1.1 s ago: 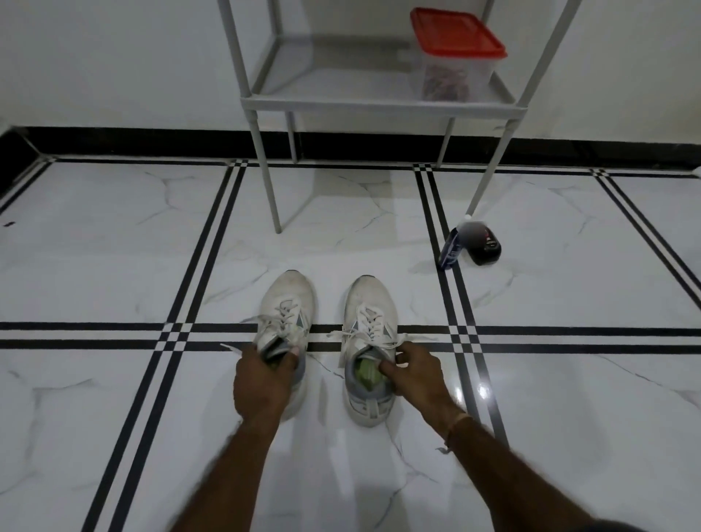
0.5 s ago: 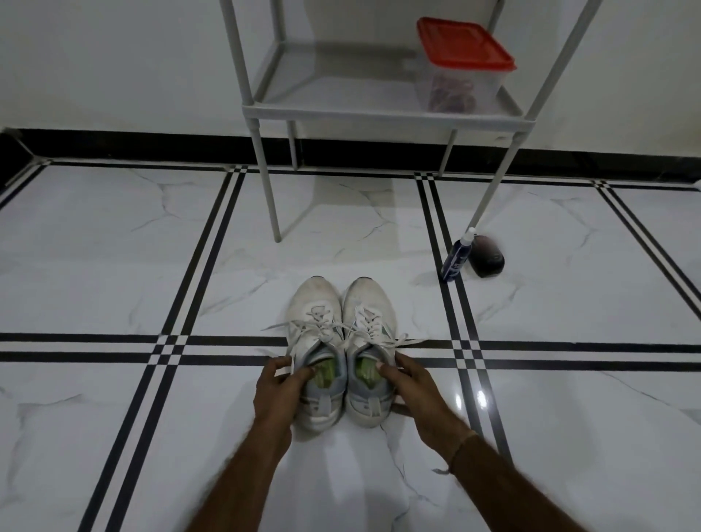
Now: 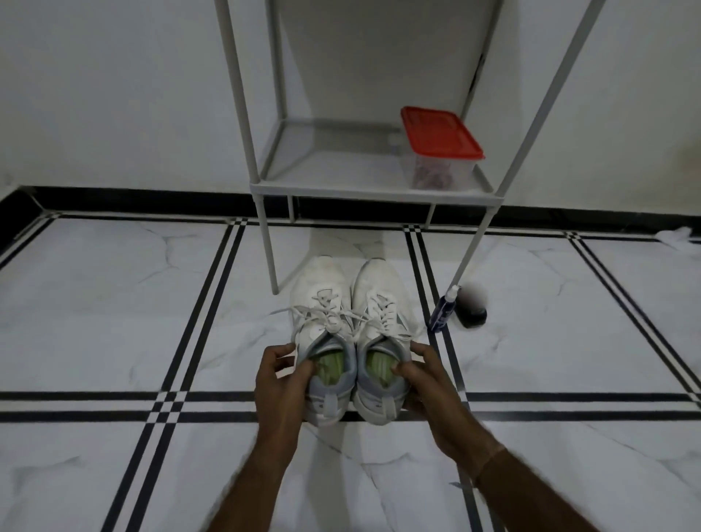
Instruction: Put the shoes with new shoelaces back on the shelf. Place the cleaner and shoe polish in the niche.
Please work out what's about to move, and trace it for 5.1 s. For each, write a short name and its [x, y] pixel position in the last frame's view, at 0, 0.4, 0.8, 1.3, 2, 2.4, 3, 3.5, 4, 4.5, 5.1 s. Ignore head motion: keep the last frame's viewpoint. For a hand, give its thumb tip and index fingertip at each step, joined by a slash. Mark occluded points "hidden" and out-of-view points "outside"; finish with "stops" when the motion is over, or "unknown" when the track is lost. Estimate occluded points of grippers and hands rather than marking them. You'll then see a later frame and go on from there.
white sneaker with green insole: [324, 338] [327, 251] [308, 11] outside [315, 12] [312, 4] [312, 4] [312, 4] [312, 4] [312, 4] hidden
white sneaker with green insole: [381, 338] [419, 210] outside outside outside outside outside outside outside outside hidden
dark blue spray cleaner bottle: [442, 310] [442, 310] [442, 310] [442, 310] [442, 310] [442, 310] [442, 310] [441, 313] [684, 113] outside hidden
black shoe polish case: [471, 308] [471, 308] [471, 308] [471, 308] [471, 308] [471, 308] [471, 308] [471, 310] outside outside hidden
left hand: [311, 362]/[301, 350] [306, 211]/[284, 196] outside outside outside outside [481, 258]/[448, 264] [456, 320]/[447, 311] outside/[699, 120] unknown
right hand: [399, 370]/[398, 349] [450, 253]/[448, 230] outside outside outside outside [486, 279]/[499, 284] [461, 305]/[478, 305] outside outside unknown

